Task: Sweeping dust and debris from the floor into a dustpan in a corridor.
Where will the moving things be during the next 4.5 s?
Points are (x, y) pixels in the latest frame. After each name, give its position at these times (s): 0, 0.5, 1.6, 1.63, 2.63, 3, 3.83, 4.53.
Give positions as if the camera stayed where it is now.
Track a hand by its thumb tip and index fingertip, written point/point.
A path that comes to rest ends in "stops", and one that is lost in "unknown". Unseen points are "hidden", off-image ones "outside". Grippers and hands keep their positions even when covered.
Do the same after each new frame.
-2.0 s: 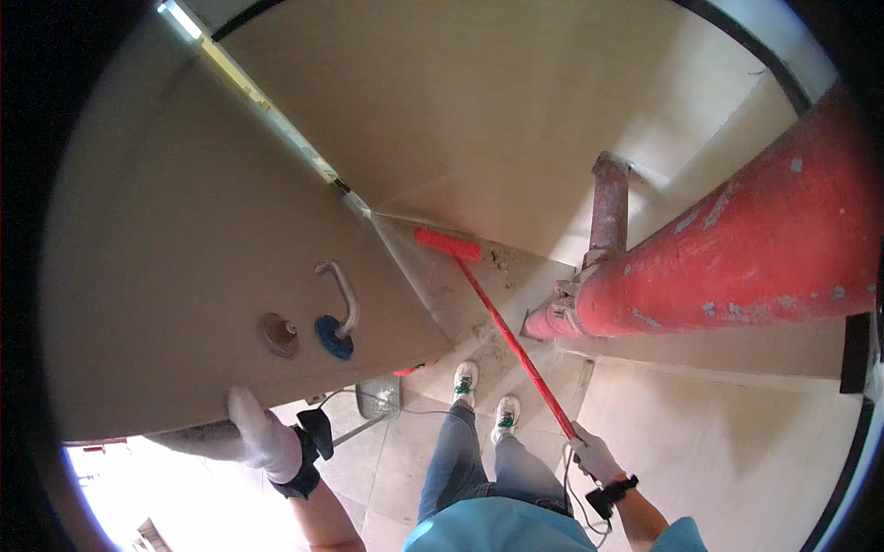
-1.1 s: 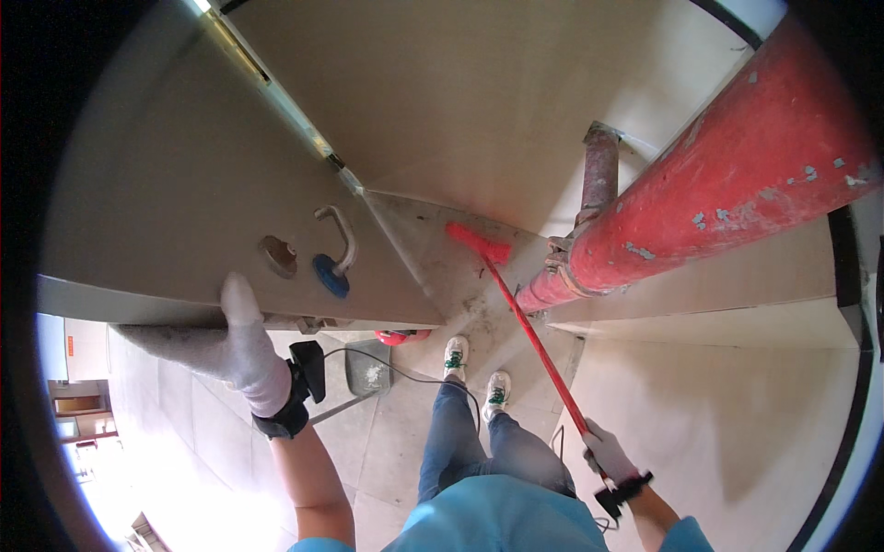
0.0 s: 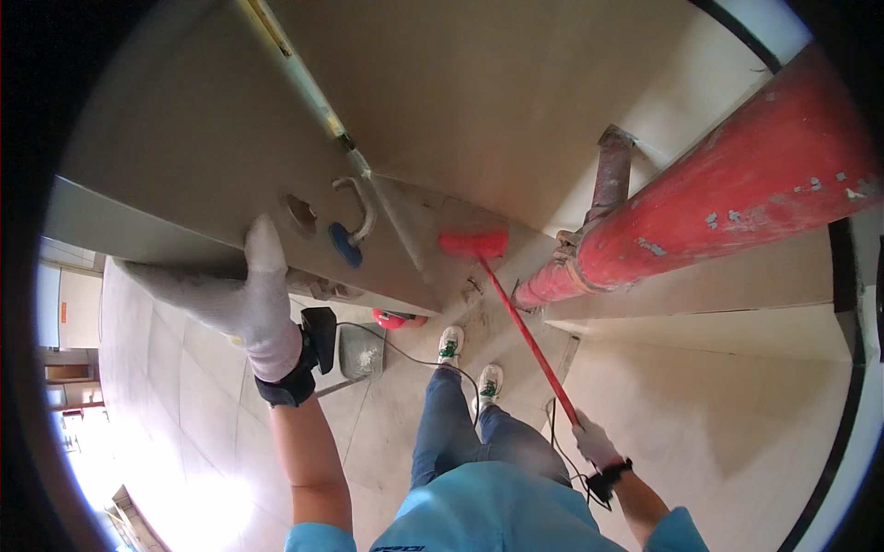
red broom: (524, 330) (502, 290) (517, 348) (518, 346) (478, 336) (502, 411) (482, 476) (468, 509)
left hand: (282, 204)/(129, 237) (269, 214)/(131, 241) (294, 206)/(136, 229) (296, 207)/(138, 230) (321, 197)/(141, 209) (319, 196)/(143, 196) (333, 292)/(202, 257) (264, 446)/(237, 429)
right hand: (579, 423)/(581, 407) (575, 384)/(575, 367) (545, 467)/(552, 452) (542, 464)/(550, 448) (496, 447)/(500, 428) (529, 534)/(534, 515) outside outside

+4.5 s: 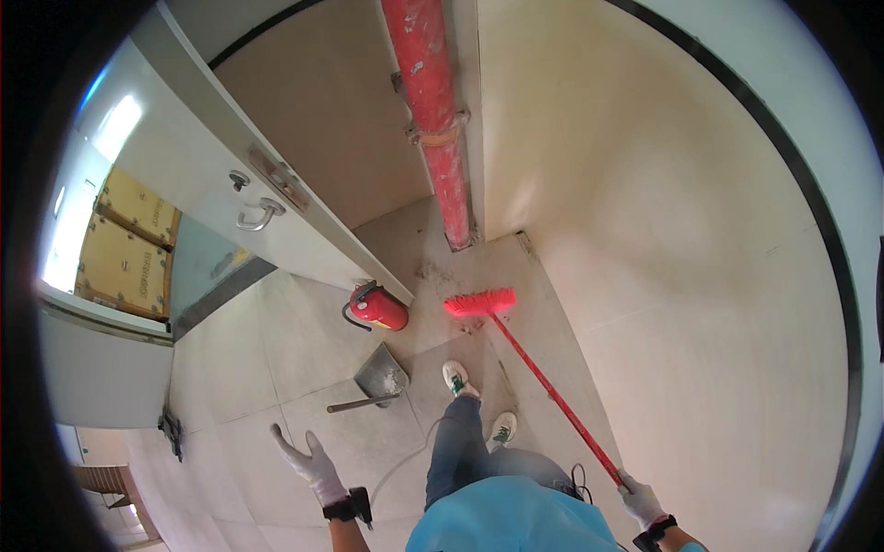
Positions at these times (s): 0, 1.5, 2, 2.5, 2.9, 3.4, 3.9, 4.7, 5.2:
red broom: (547, 385) (539, 298) (542, 315) (544, 362) (533, 357) (506, 363) (577, 420) (538, 466) (516, 387)
left hand: (307, 432)/(272, 424) (326, 376)/(294, 355) (330, 392)/(299, 371) (343, 407)/(315, 383) (353, 410)/(326, 386) (359, 418)/(332, 396) (371, 448)/(343, 430) (317, 402)/(315, 395) (334, 394)/(348, 396)
right hand: (618, 480)/(618, 462) (610, 379)/(610, 367) (612, 399)/(612, 385) (609, 461)/(609, 446) (585, 448)/(588, 434) (600, 453)/(597, 437) (667, 494)/(665, 479) outside (537, 495)/(546, 482)

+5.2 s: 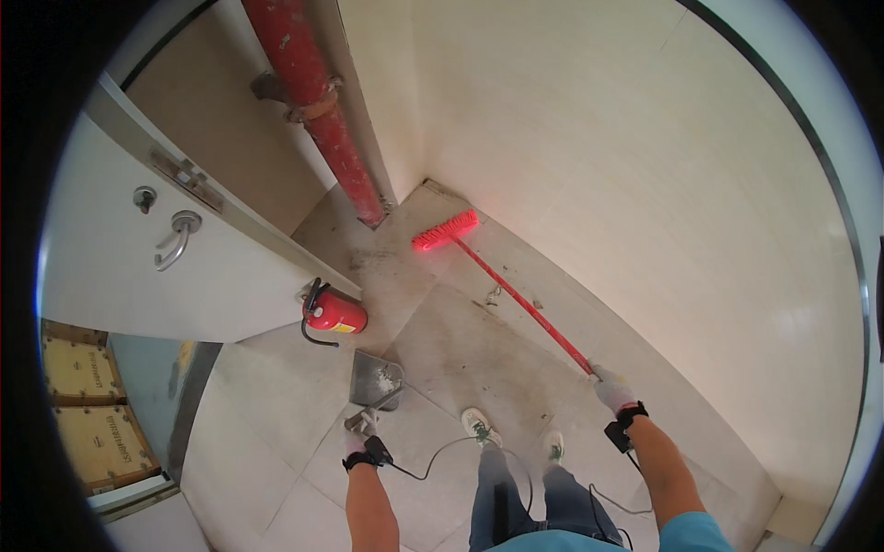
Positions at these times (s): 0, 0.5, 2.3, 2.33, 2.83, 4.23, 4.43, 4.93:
red broom: (514, 293) (585, 390) (582, 420) (569, 418) (496, 421) (625, 424) (619, 416) (605, 406)
grey long-handled dustpan: (377, 382) (380, 382) (413, 463) (411, 464) (405, 493) (432, 445) (432, 439) (428, 375)
left hand: (345, 413)/(359, 408) (366, 415)/(369, 417) (410, 529)/(416, 529) (410, 527)/(417, 527) (408, 528)/(411, 527) (435, 486)/(437, 491) (424, 478)/(426, 481) (412, 409)/(412, 413)
right hand: (600, 378)/(597, 362) (644, 494)/(645, 482) (657, 489)/(654, 476) (651, 481)/(647, 468) (598, 427)/(591, 418) (682, 490)/(680, 478) (665, 492)/(663, 480) (608, 485)/(609, 476)

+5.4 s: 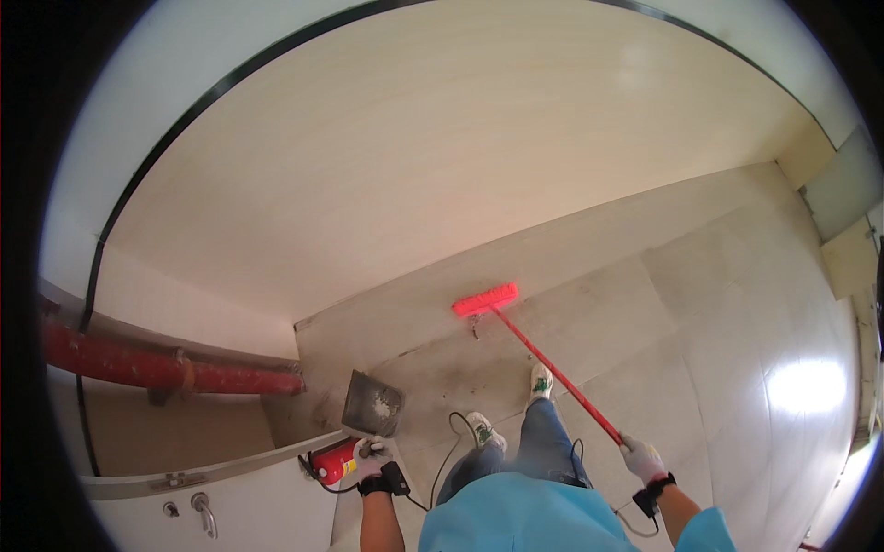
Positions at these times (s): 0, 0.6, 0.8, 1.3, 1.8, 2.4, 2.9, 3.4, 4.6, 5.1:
red broom: (550, 366) (544, 335) (547, 373) (489, 345) (591, 393) (494, 354) (609, 341) (510, 365) (583, 389) (572, 455)
grey long-handled dustpan: (373, 407) (411, 419) (408, 420) (414, 412) (395, 411) (405, 403) (402, 421) (396, 434) (405, 417) (419, 376)
left hand: (363, 436)/(362, 444) (374, 441)/(378, 443) (376, 441)/(380, 443) (380, 443)/(383, 447) (377, 437)/(378, 443) (369, 446)/(376, 448) (380, 459)/(385, 457) (370, 471)/(376, 473) (371, 451)/(376, 454) (382, 417)/(382, 422)
right hand: (624, 445)/(624, 431) (584, 423)/(586, 411) (613, 482)/(611, 470) (587, 402)/(576, 389) (698, 480)/(695, 462) (619, 421)/(609, 404) (781, 366)/(761, 350) (653, 340)/(633, 338) (686, 496)/(685, 474) outside

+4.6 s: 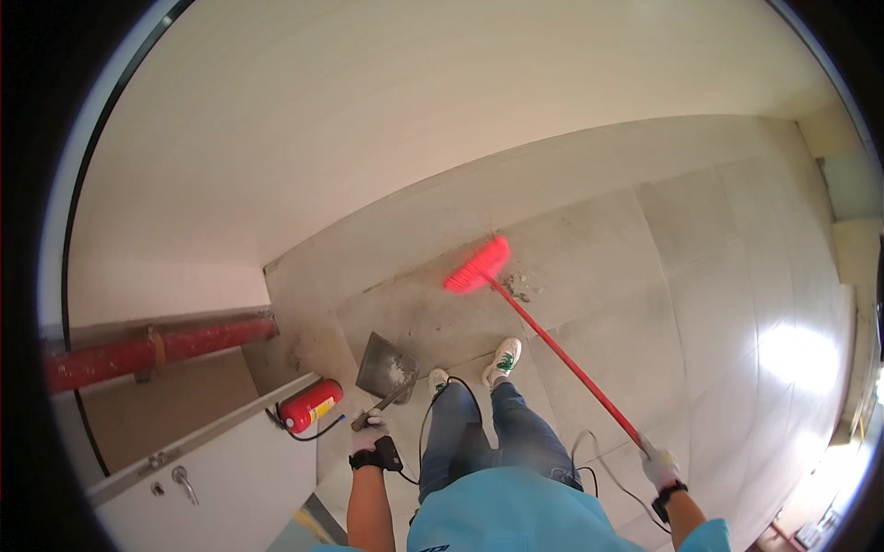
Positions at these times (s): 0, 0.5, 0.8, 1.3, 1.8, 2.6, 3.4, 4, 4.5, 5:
red broom: (557, 348) (544, 406) (530, 417) (483, 437) (413, 462) (465, 426) (498, 439) (538, 439) (514, 447) (499, 539)
grey long-handled dustpan: (388, 370) (402, 329) (433, 347) (429, 360) (422, 360) (438, 356) (455, 358) (425, 447) (372, 462) (376, 491)
left hand: (358, 406)/(363, 409) (365, 370)/(365, 376) (381, 376)/(381, 375) (397, 367)/(395, 368) (406, 362)/(404, 365) (403, 365)/(402, 367) (388, 387)/(389, 385) (371, 485)/(371, 488) (344, 508)/(343, 508) (359, 526)/(362, 528)
right hand: (643, 450)/(642, 431) (509, 520)/(523, 504) (466, 488)/(486, 480) (401, 513)/(423, 508) outside (399, 527)/(418, 517) outside/(451, 551) (530, 511)/(542, 494) (529, 532)/(537, 518) outside

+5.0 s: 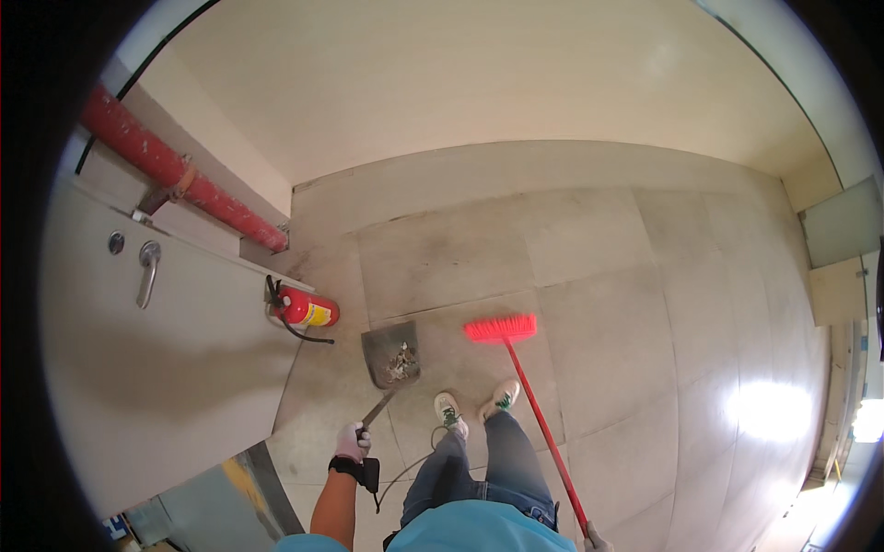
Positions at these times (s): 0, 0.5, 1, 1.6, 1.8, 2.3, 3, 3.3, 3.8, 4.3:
red broom: (543, 425) (471, 389) (589, 437) (597, 430) (547, 467) (527, 507) (523, 502) (483, 524) (566, 460) (470, 513)
grey long-handled dustpan: (392, 356) (398, 421) (419, 407) (491, 412) (497, 414) (498, 420) (505, 437) (495, 441) (493, 442) (476, 436)
left hand: (361, 418)/(364, 422) (367, 471)/(371, 474) (385, 463)/(387, 463) (446, 441)/(445, 445) (470, 431)/(469, 436) (466, 431)/(466, 435) (467, 445)/(467, 447) (466, 440)/(467, 441) (443, 441)/(446, 440) (438, 427)/(439, 427)
right hand: (588, 539)/(589, 528) (552, 456)/(547, 440) (663, 514)/(660, 499) (586, 525)/(596, 509) outside/(537, 545) outside outside outside (526, 536)/(539, 524) outside

